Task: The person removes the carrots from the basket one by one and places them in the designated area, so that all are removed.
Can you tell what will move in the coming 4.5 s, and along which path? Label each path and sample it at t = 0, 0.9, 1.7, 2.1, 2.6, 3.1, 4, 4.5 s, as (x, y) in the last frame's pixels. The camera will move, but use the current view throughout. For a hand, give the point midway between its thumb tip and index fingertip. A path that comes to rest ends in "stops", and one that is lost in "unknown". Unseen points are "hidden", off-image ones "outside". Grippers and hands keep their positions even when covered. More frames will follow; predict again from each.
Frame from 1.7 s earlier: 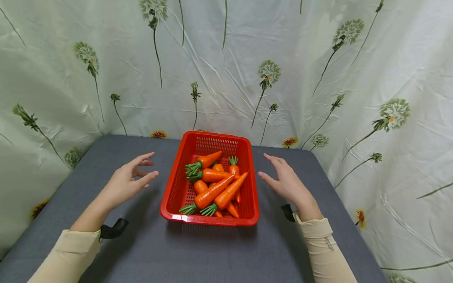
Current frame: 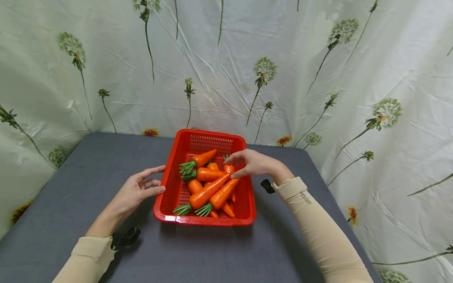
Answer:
orange toy carrot: (206, 193) (206, 193) (205, 195) (206, 194) (212, 188) (221, 176) (246, 152) (262, 148)
right hand: (225, 172) (211, 184) (206, 192) (207, 192) (216, 185) (228, 176) (248, 156) (261, 152)

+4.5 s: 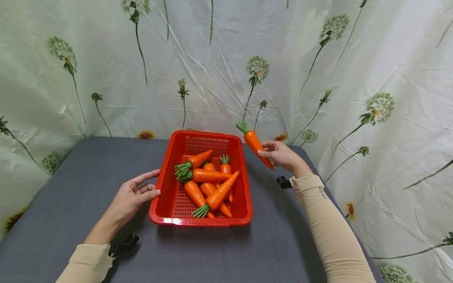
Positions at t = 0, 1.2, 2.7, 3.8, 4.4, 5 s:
orange toy carrot: (257, 147) (260, 164) (254, 167) (254, 166) (253, 166) (249, 169)
right hand: (256, 151) (258, 169) (254, 174) (255, 174) (257, 173) (261, 167)

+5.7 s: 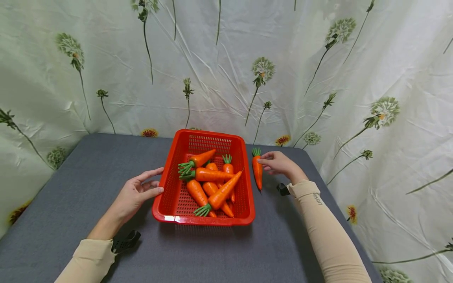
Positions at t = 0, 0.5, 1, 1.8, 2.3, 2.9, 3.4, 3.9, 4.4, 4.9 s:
right hand: (258, 161) (248, 156) (239, 161) (230, 171) (222, 180) (219, 188) (223, 190) (224, 191) stops

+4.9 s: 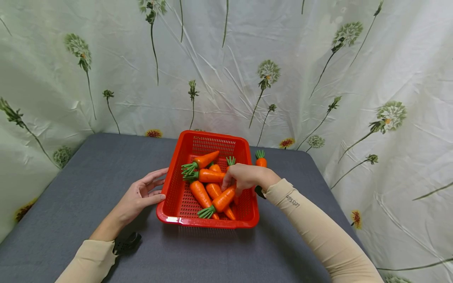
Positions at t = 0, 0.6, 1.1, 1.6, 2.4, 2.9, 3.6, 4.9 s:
orange toy carrot: (226, 197) (227, 193) (229, 187) (234, 181) (241, 174) (246, 168) (257, 159) (277, 157)
right hand: (228, 195) (230, 191) (233, 185) (238, 179) (244, 175) (248, 171) (259, 163) (277, 160)

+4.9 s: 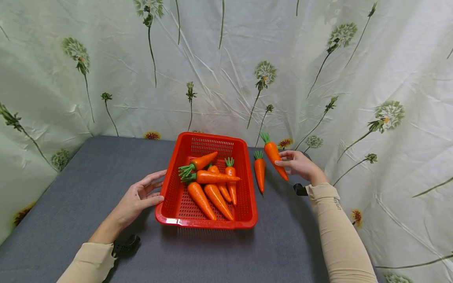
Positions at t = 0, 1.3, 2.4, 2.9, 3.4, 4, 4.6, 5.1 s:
orange toy carrot: (275, 157) (277, 163) (273, 165) (271, 166) stops
right hand: (274, 160) (276, 169) (271, 175) (270, 175) (270, 175) (272, 174) (275, 170) (276, 164)

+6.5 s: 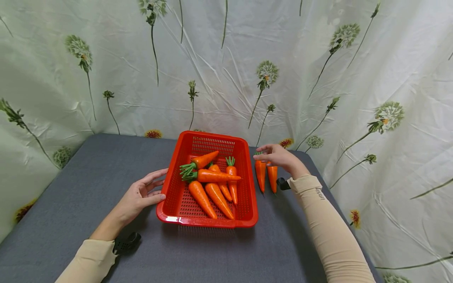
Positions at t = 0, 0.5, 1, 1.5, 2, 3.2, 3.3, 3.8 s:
right hand: (253, 155) (244, 158) (235, 162) (226, 166) (219, 171) (211, 177) stops

